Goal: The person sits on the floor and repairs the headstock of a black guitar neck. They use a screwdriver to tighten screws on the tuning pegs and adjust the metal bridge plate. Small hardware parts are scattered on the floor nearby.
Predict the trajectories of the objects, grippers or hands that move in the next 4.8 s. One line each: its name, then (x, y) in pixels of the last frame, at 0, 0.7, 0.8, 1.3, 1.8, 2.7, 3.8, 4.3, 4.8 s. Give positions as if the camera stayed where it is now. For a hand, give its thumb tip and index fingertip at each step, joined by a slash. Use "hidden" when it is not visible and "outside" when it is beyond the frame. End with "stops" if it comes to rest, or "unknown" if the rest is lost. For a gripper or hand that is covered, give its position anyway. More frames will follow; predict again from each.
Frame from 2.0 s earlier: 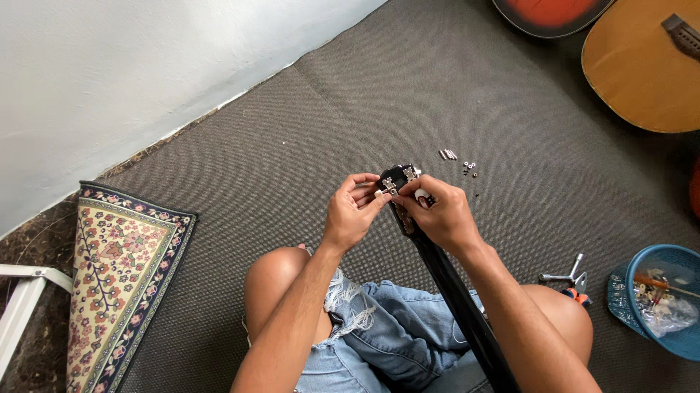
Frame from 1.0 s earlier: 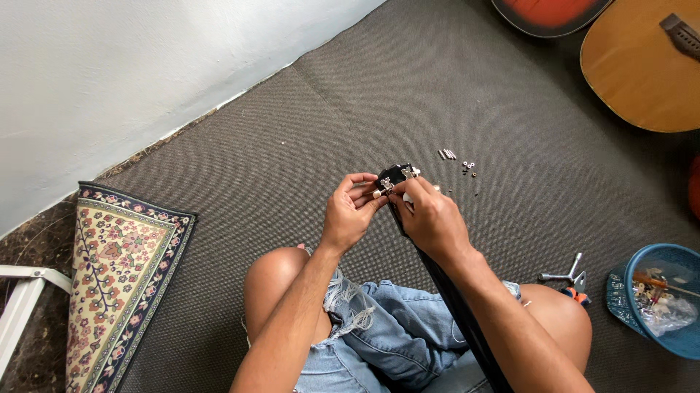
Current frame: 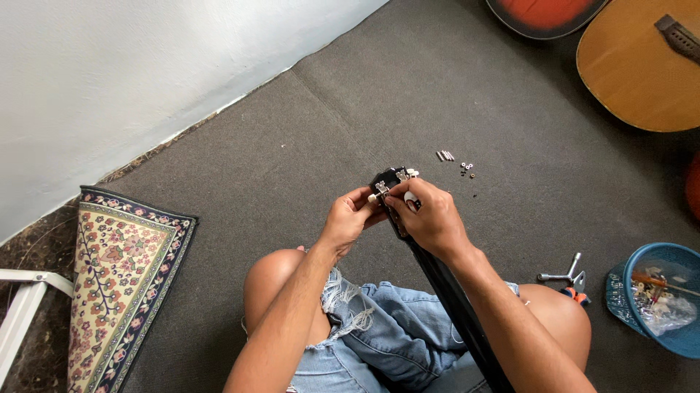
black guitar: (439, 273) (435, 274) (434, 274) (432, 274) (429, 274) (426, 275) (433, 279) (439, 262) (448, 256)
flag-patterned screwdriver: (412, 201) (407, 204) (406, 204) (403, 205) (396, 208) hidden (486, 207) (490, 207) (487, 198)
metal tuner post: hidden hidden hidden hidden hidden (375, 185) (378, 190) (387, 184) (394, 180)
left hand: (381, 200)/(384, 189) (378, 205)/(381, 191) (376, 208)/(379, 191) (371, 202)/(373, 199) (349, 186)/(357, 191) (364, 185)/(372, 188) (371, 187)/(371, 192) (382, 181)/(380, 188) (388, 177)/(386, 182)
right hand: (390, 200)/(392, 193) (386, 204)/(387, 195) (384, 204)/(386, 196) (382, 205)/(383, 198) (381, 208)/(383, 202) (384, 212)/(381, 206) (471, 190)/(474, 190) (482, 180)/(482, 181) (477, 174)/(478, 174)

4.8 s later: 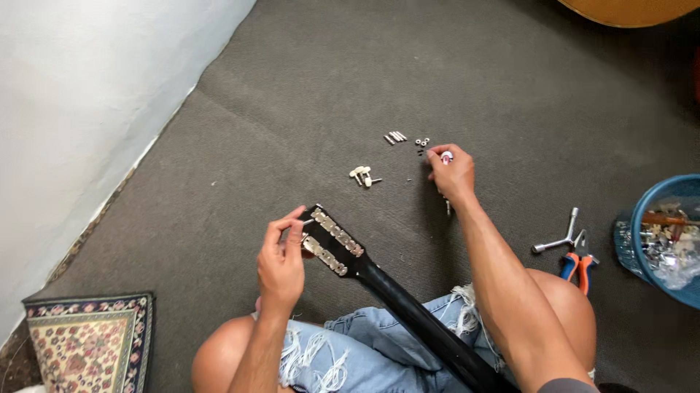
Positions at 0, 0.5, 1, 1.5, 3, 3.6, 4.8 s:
black guitar: (395, 297) (396, 297) (400, 298) (402, 299) (401, 300) (393, 300) (372, 295)
flag-patterned screwdriver: (447, 178) (452, 173) (444, 155) (347, 222) (420, 183) (413, 179) (342, 234)
metal tuner post: (308, 222) (307, 222) (314, 222) hidden (402, 146) hidden (377, 161)
left hand: (298, 224)/(302, 226) (294, 225)/(300, 226) (302, 224)/(306, 228) (303, 226)/(308, 222) (291, 226)/(298, 221) (294, 226)/(298, 219) (305, 249)/(287, 225)
right hand: (429, 154)/(430, 152) (436, 149)/(437, 142) (421, 140)/(421, 144) (322, 237)/(315, 222) (409, 149)/(404, 146) (391, 142)/(391, 140) (314, 233)/(305, 231)

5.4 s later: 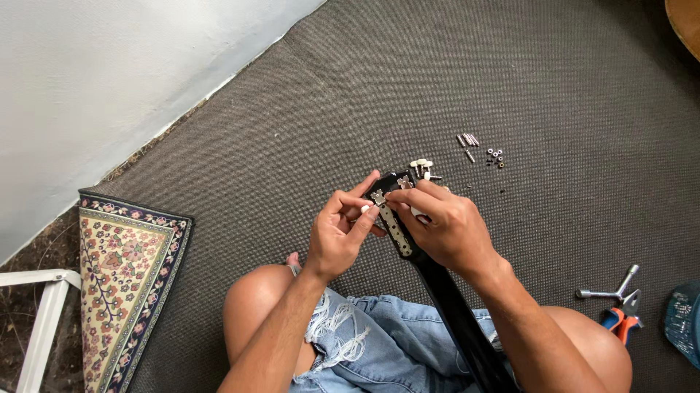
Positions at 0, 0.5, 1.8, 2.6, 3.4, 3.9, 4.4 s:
black guitar: (440, 284) (439, 283) (443, 285) (442, 284) (436, 287) (445, 292) (450, 302)
flag-patterned screwdriver: (421, 217) (421, 215) (426, 216) (427, 216) (419, 225) (466, 208) (527, 191)
tuning peg with cream knob: (366, 209) (368, 210) (368, 207) (369, 210) (375, 216) (428, 166) (523, 135)
left hand: (375, 211)/(372, 208) (378, 215)/(373, 210) (374, 211)/(369, 217) (377, 213)/(378, 220) (381, 224)/(373, 224) (386, 218)/(372, 222) (382, 216)/(362, 221)
right hand: (393, 204)/(386, 201) (394, 203)/(386, 201) (396, 203)/(390, 201) (398, 205)/(392, 204) (389, 217)/(380, 213) (431, 178)/(427, 175) (520, 136)/(516, 139)

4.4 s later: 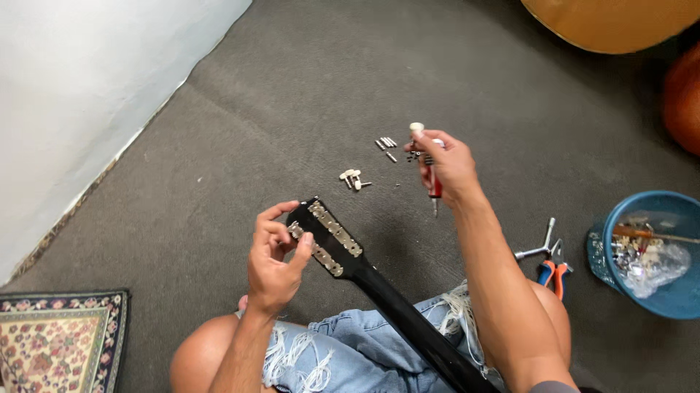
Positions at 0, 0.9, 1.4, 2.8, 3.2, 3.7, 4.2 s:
black guitar: (389, 301) (386, 304) (382, 304) (368, 322) (361, 317) (353, 323) (343, 332)
flag-patterned screwdriver: (435, 178) (384, 184) (381, 185) (402, 327) (420, 316) (410, 319) hidden
tuning peg with cream knob: (417, 130) (365, 178) (361, 169) (356, 168) stops
left hand: (307, 236)/(289, 246) (303, 240)/(275, 226) (300, 240)/(272, 225) (289, 246)/(292, 224) (291, 247)/(304, 245) (280, 262)/(305, 256) (269, 280)/(286, 275)
right hand: (415, 131)/(414, 134) (370, 188)/(371, 183) (368, 192)/(366, 181) (375, 343)/(379, 308) (372, 347)/(373, 313) (370, 352)/(364, 315) (365, 365)/(356, 325)

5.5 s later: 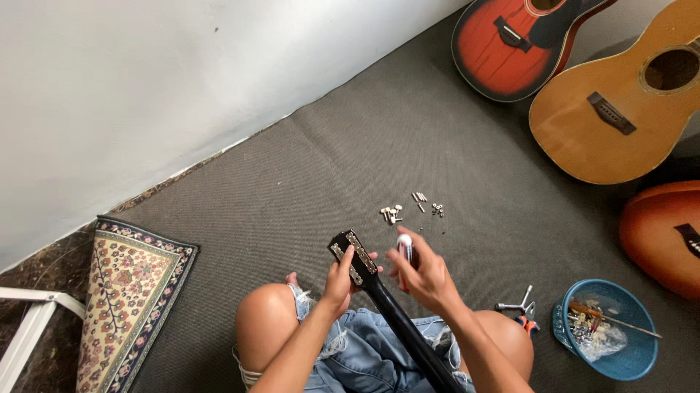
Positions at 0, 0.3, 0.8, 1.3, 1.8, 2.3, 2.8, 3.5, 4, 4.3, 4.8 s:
flag-patterned screwdriver: (404, 257) (400, 258) (403, 246) (399, 243) (398, 250) (397, 251) (395, 254) (392, 264) (390, 264) (387, 265) (385, 268)
left hand: (353, 246)/(358, 249) (347, 251)/(351, 251) (378, 270)/(361, 248) stops
right hand: (390, 255)/(396, 231) (397, 246)/(405, 231) (405, 245)/(417, 226) (398, 247)/(413, 224) (397, 252)/(406, 229) (392, 253)/(402, 231) (386, 260)/(393, 238) (378, 265)/(389, 258) (380, 268)/(385, 261) (379, 269)/(373, 250) (377, 275)/(374, 252)

